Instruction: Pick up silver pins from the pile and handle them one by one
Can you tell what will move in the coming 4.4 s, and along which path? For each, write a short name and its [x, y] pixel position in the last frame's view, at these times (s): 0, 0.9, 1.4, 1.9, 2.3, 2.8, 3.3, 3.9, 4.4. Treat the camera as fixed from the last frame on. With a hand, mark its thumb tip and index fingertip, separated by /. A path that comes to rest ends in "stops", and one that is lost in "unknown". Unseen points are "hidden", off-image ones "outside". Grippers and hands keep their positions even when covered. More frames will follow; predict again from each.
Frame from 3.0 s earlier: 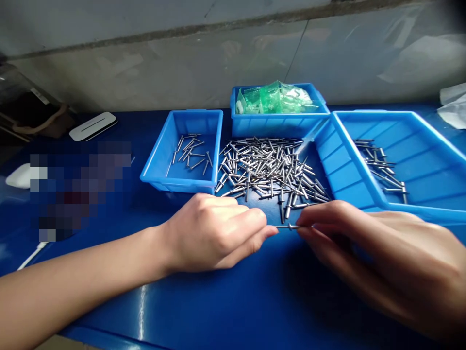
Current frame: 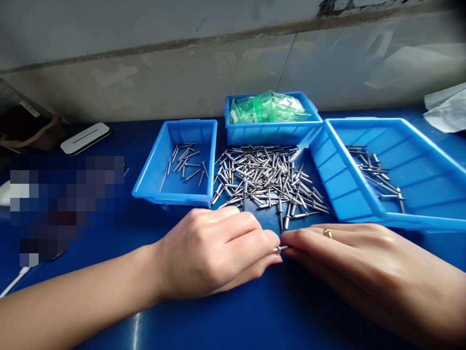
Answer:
silver rivet pin: [281, 249] [277, 248] [285, 234] [280, 253] [274, 275] [271, 260] [276, 242] [281, 237] [279, 238]
left hand: [281, 251]/[269, 248] [260, 238]/[245, 262] [263, 227]/[253, 248] [285, 246]/[279, 249] [275, 251]/[275, 263] [257, 230]/[261, 250] [282, 238]/[258, 246] [276, 233]/[256, 247] [268, 238]/[249, 249]
right hand: [306, 243]/[308, 280] [300, 241]/[301, 271] [305, 238]/[305, 264] unknown

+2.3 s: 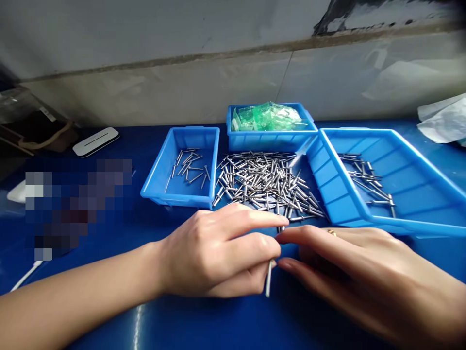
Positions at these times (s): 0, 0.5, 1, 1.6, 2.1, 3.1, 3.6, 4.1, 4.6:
silver rivet pin: [269, 272] [267, 260] [273, 243] [277, 238] [276, 240] [284, 259] [275, 244] [285, 255] [280, 254]
left hand: [270, 250]/[271, 261] [254, 231]/[258, 251] [276, 238]/[256, 246] [271, 233]/[253, 247] [264, 237]/[247, 249] [272, 252]/[242, 264] [261, 235]/[244, 250] [276, 253]/[270, 261] [261, 241]/[247, 258]
right hand: [281, 247]/[286, 266] [289, 247]/[296, 276] [301, 243]/[299, 271] [300, 236]/[302, 263] [288, 288]/[301, 280] [302, 256]/[332, 297] [314, 252]/[308, 285] [303, 253]/[306, 286] [308, 253]/[298, 270]

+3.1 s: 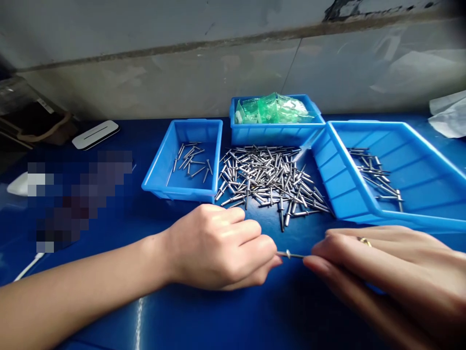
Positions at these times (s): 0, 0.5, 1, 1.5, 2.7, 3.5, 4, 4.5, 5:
silver rivet pin: [288, 254] [279, 239] [289, 249] [283, 248] [281, 234] [282, 237] [276, 232] hidden hidden
left hand: [277, 246]/[245, 258] [266, 229]/[247, 244] [282, 247]/[274, 255] [266, 235]/[250, 252] [269, 228]/[253, 240] [264, 231]/[252, 242] [262, 223]/[243, 241] [255, 220]/[240, 235] [246, 216]/[238, 236]
right hand: [307, 251]/[337, 292] [319, 247]/[312, 279] [307, 248]/[311, 281] [312, 248]/[301, 264] [309, 241]/[309, 271] [305, 241]/[307, 265] [292, 253]/[292, 273] [303, 280]/[289, 242] [311, 236]/[267, 224]

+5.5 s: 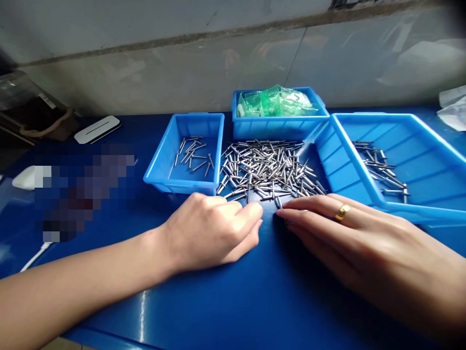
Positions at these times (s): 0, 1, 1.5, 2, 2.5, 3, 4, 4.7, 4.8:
silver rivet pin: [283, 212] [283, 219] [284, 226] [282, 234] [279, 242] [282, 239] [280, 267] [286, 221] [287, 222]
left hand: [250, 210]/[237, 232] [249, 210]/[236, 233] [249, 209]/[236, 231] [257, 218]/[252, 224] [268, 230]/[249, 243] [274, 236]/[248, 247] [276, 245]/[275, 256] [261, 217]/[250, 232] [265, 217]/[252, 228]
right hand: [307, 227]/[266, 222] [295, 226]/[263, 208] [296, 230]/[265, 218] unknown

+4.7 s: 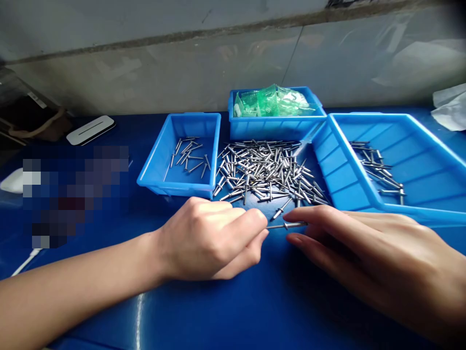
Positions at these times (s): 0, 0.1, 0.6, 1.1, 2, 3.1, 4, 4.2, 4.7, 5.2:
silver rivet pin: [284, 226] [285, 226] [285, 226] [282, 229] [273, 280] [277, 232] [290, 266] [293, 287] [281, 238] [284, 234]
left hand: [258, 221]/[248, 235] [262, 221]/[249, 231] [264, 227]/[251, 232] [262, 220]/[245, 242] [281, 251]/[275, 264] [274, 227]/[249, 240] [278, 251]/[284, 251] [286, 262]/[285, 265] [274, 230]/[247, 242] [274, 229]/[249, 246]
right hand: [301, 236]/[287, 240] [299, 233]/[284, 234] [310, 223]/[316, 262] [307, 231]/[293, 249] unknown

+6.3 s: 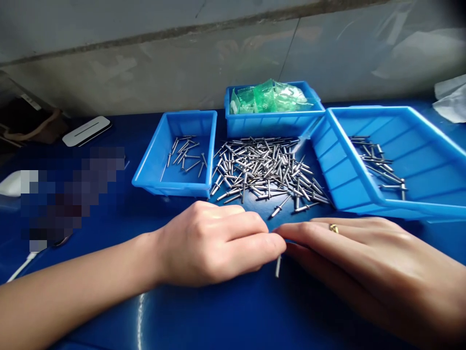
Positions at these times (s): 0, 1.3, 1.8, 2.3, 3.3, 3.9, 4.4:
silver rivet pin: [279, 263] hidden [281, 226] [281, 230] [285, 246] [284, 230] hidden
left hand: [272, 239]/[273, 250] [268, 237]/[284, 234] [271, 222]/[262, 226] [266, 226]/[256, 234] [275, 241]/[260, 245] [271, 227]/[254, 237] [273, 248]/[288, 259]
right hand: [301, 237]/[302, 273] [298, 233]/[286, 248] [299, 234]/[303, 258] [304, 233]/[315, 261] [290, 249]/[297, 274] [273, 262]/[280, 246] [312, 243]/[308, 275]

